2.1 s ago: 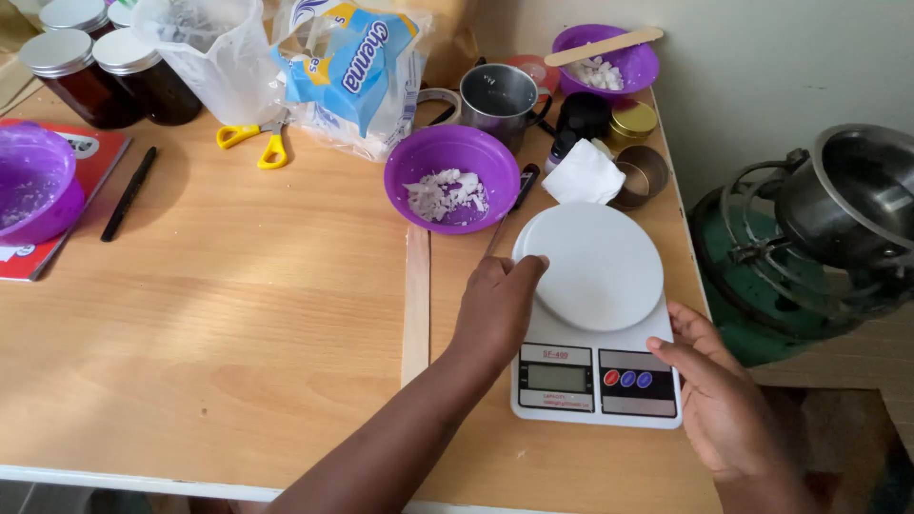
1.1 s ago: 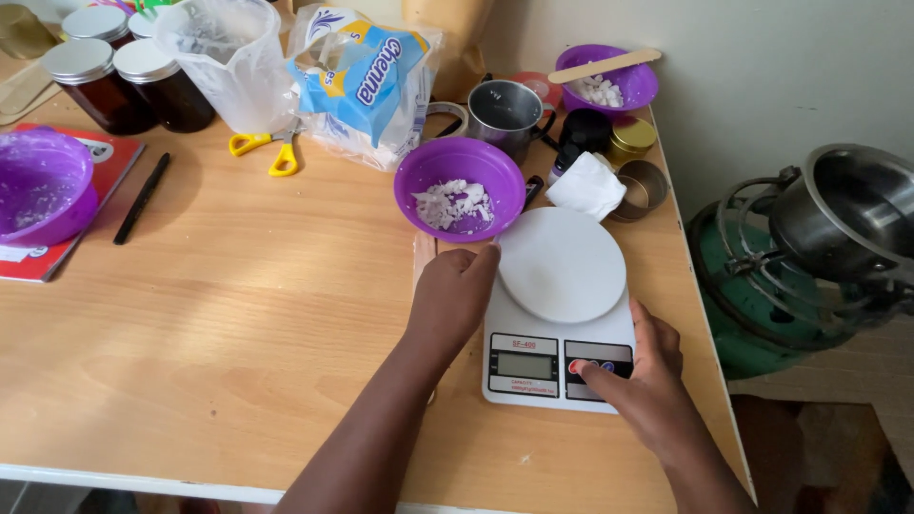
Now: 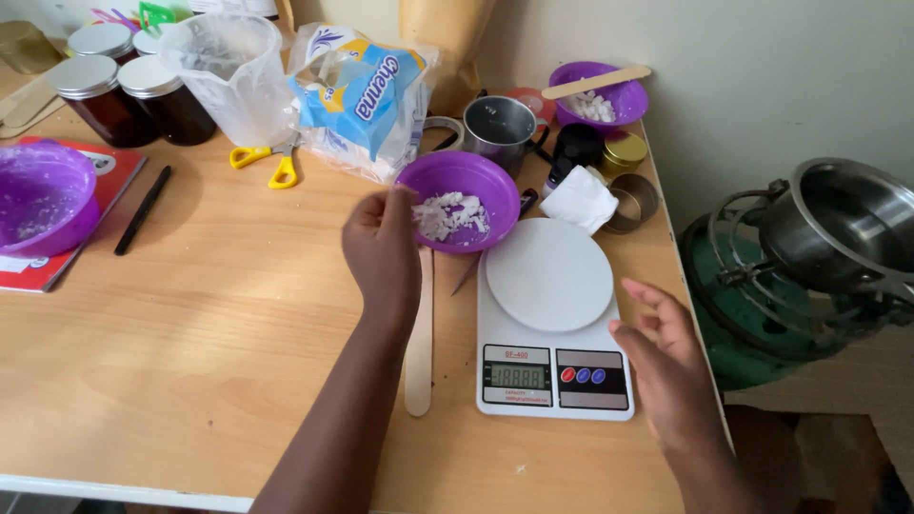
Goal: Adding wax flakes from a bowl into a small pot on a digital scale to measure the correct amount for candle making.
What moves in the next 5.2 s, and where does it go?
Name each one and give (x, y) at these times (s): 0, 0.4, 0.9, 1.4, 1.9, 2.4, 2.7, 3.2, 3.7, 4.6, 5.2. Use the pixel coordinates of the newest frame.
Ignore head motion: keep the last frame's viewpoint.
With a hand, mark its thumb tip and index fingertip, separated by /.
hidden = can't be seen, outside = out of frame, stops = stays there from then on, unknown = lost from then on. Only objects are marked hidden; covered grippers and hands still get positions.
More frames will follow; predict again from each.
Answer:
small metal pot with handle: (498, 133) (498, 133) (498, 130) (498, 126) (531, 144) (566, 253) (556, 249) stops
left hand: (406, 192)/(418, 211) (399, 201)/(387, 204) (398, 204)/(411, 210) (395, 205)/(411, 210) (389, 204)/(404, 207) (396, 212)/(406, 211) (385, 204)/(396, 212) (377, 198)/(380, 177) (491, 271)/(510, 249) (478, 290)/(493, 303) (476, 292)/(468, 308)
right hand: (616, 324)/(628, 284) (552, 165)/(548, 149) (541, 115)/(542, 106) (539, 133)/(525, 136) (594, 145)/(581, 132) (625, 230)/(607, 216) (673, 213)/(667, 197) (615, 378)/(599, 357) (575, 411)/(570, 379) (602, 404)/(586, 377) (592, 404)/(574, 373)

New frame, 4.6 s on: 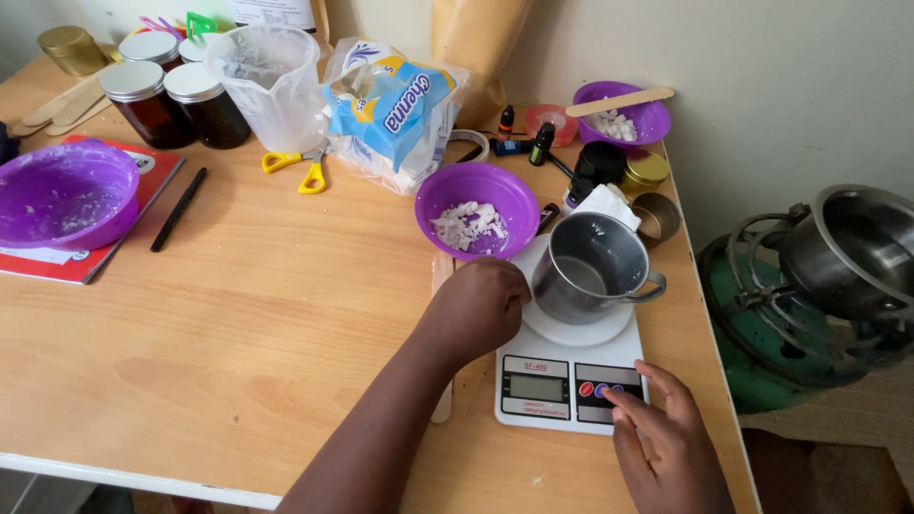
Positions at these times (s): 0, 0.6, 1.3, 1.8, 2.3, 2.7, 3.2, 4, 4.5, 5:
left hand: (502, 300)/(515, 314) (500, 302)/(491, 318) (498, 298)/(493, 315) (497, 296)/(491, 313) (498, 295)/(491, 312) (499, 294)/(496, 314) (500, 295)/(495, 313) (497, 297)/(494, 315) (498, 296)/(498, 314) (444, 214)/(402, 217)
right hand: (621, 419)/(605, 391) (610, 419)/(593, 387) (606, 431)/(644, 363) (597, 435)/(631, 369) (596, 435)/(608, 383) stops

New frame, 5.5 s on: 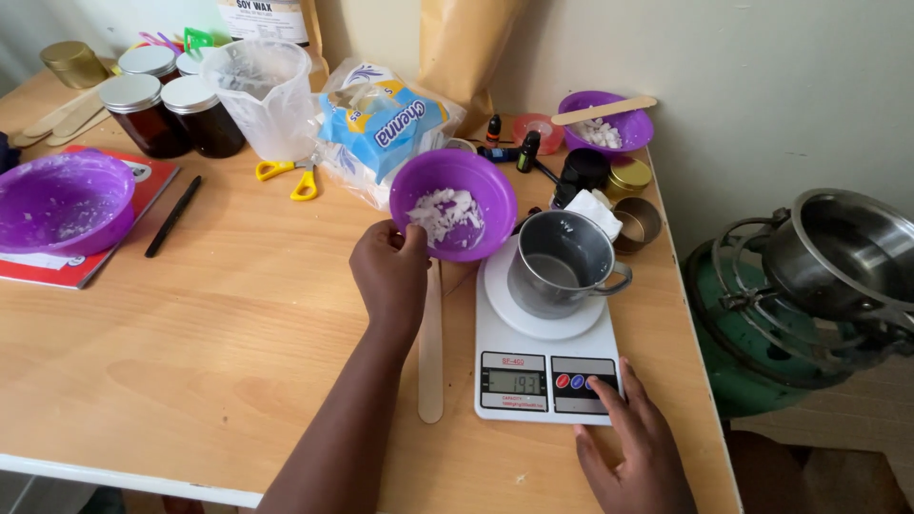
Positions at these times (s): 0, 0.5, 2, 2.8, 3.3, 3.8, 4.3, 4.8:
purple bowl of wax flakes: (453, 204) (449, 183) (460, 190) (454, 140) (558, 177) (582, 193) (636, 180) (597, 172)
wide wooden craft stick: (604, 110) (604, 110) (574, 110) (678, 127) (670, 195) (694, 248) (707, 273) (671, 266)
left hand: (412, 232)/(411, 260) (405, 219)/(416, 232) (415, 220)/(423, 242) (400, 188)/(408, 215) (489, 205)/(494, 233) (492, 213)/(501, 231) (634, 278)/(578, 187) (551, 235)/(485, 182)
right hand: (578, 433)/(592, 381) (667, 319)/(679, 282) (584, 103)/(581, 106) (814, 183)/(798, 170) (720, 221)/(720, 216) (680, 228)/(708, 170) (684, 222)/(648, 175) (640, 230)/(667, 189)

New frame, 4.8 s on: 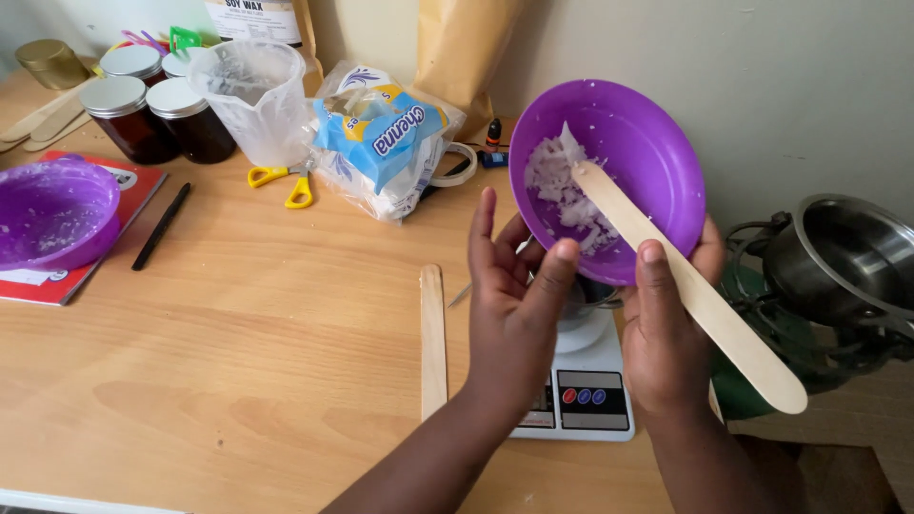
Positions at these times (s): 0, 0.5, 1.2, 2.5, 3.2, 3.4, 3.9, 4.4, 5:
purple bowl of wax flakes: (607, 183) (545, 153) (489, 160) (497, 168) (507, 170) (507, 168) (502, 168) stops
wide wooden craft stick: (688, 286) (624, 231) (529, 194) (542, 207) (554, 218) (555, 216) (550, 215) (550, 213) (528, 217)
left hand: (563, 253)/(490, 194) (465, 197)/(469, 188) (421, 190)/(441, 186) (435, 192)/(448, 183) (443, 195)/(452, 190) (443, 193)/(454, 187) (440, 191)/(450, 184) (440, 192)/(448, 185) (418, 191)/(449, 188)
right hand: (656, 248)/(680, 202) (623, 266)/(693, 192) (607, 420)/(596, 401) (601, 426)/(595, 408) (595, 421)/(603, 437) (597, 420)/(601, 428) (598, 415)/(602, 430) (595, 416)/(601, 433) (643, 363)/(620, 326)

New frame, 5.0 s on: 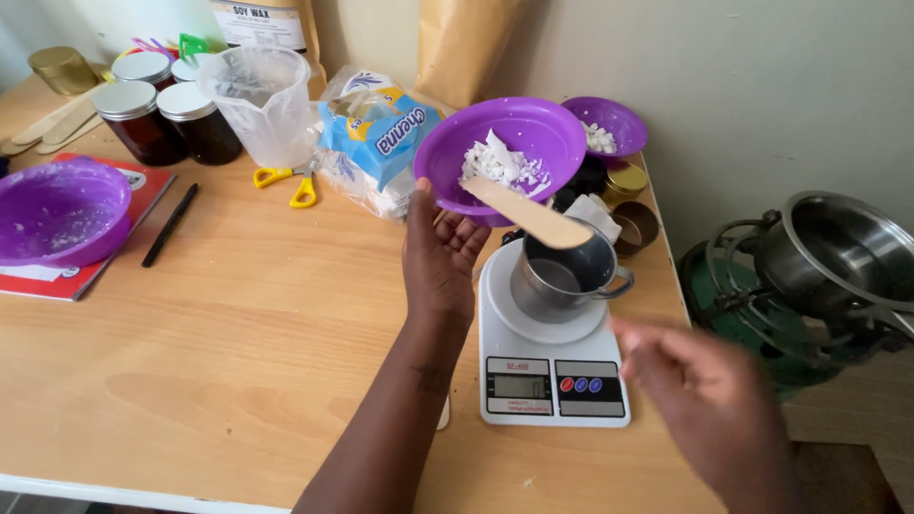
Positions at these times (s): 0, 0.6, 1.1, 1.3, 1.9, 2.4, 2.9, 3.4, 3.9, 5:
purple bowl of wax flakes: (500, 161) (544, 185) (509, 162) (526, 166) (542, 166) (547, 172) (559, 177) stops
wide wooden craft stick: (527, 211) (485, 252) (506, 246) (525, 255) (686, 236) (681, 209) (690, 216) (652, 255) (659, 275) (692, 238)
left hand: (422, 185)/(451, 184) (461, 158)/(522, 168) (454, 180)/(477, 171) (482, 192)/(490, 208) (495, 197)/(476, 159) (490, 198)/(490, 166) (516, 210)/(486, 164) (522, 211)/(488, 163) (521, 211)/(487, 164) (529, 219)/(488, 164)
right hand: (637, 348)/(615, 315) (593, 225)/(585, 228) (555, 295)/(625, 214) (513, 331)/(519, 278) (757, 281)/(735, 256) (748, 246)/(728, 230) (765, 256)/(738, 237) (707, 296)/(690, 270) (700, 297)/(677, 278) (757, 280)/(735, 243)

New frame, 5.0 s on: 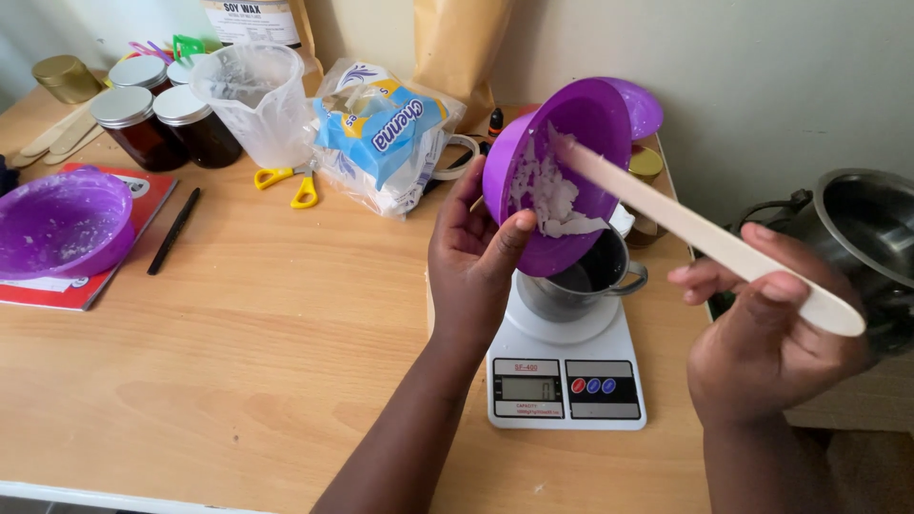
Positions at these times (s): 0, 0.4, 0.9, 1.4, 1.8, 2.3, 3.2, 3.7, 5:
wide wooden craft stick: (707, 234) (681, 219) (681, 236) (676, 243) (666, 261) (652, 288) (698, 286) (695, 230) (674, 275)
left hand: (526, 218)/(483, 159) (527, 218)/(484, 159) (528, 222)/(484, 161) (534, 225)/(488, 161) (542, 233)/(482, 160) stops
right hand: (781, 282)/(757, 237) (725, 262)/(698, 229) (723, 260)/(706, 249) (725, 277)/(706, 254) (705, 292)/(695, 272) (679, 321)/(670, 292) (744, 311)/(731, 289) (751, 267)/(734, 242) (710, 298)/(699, 282)

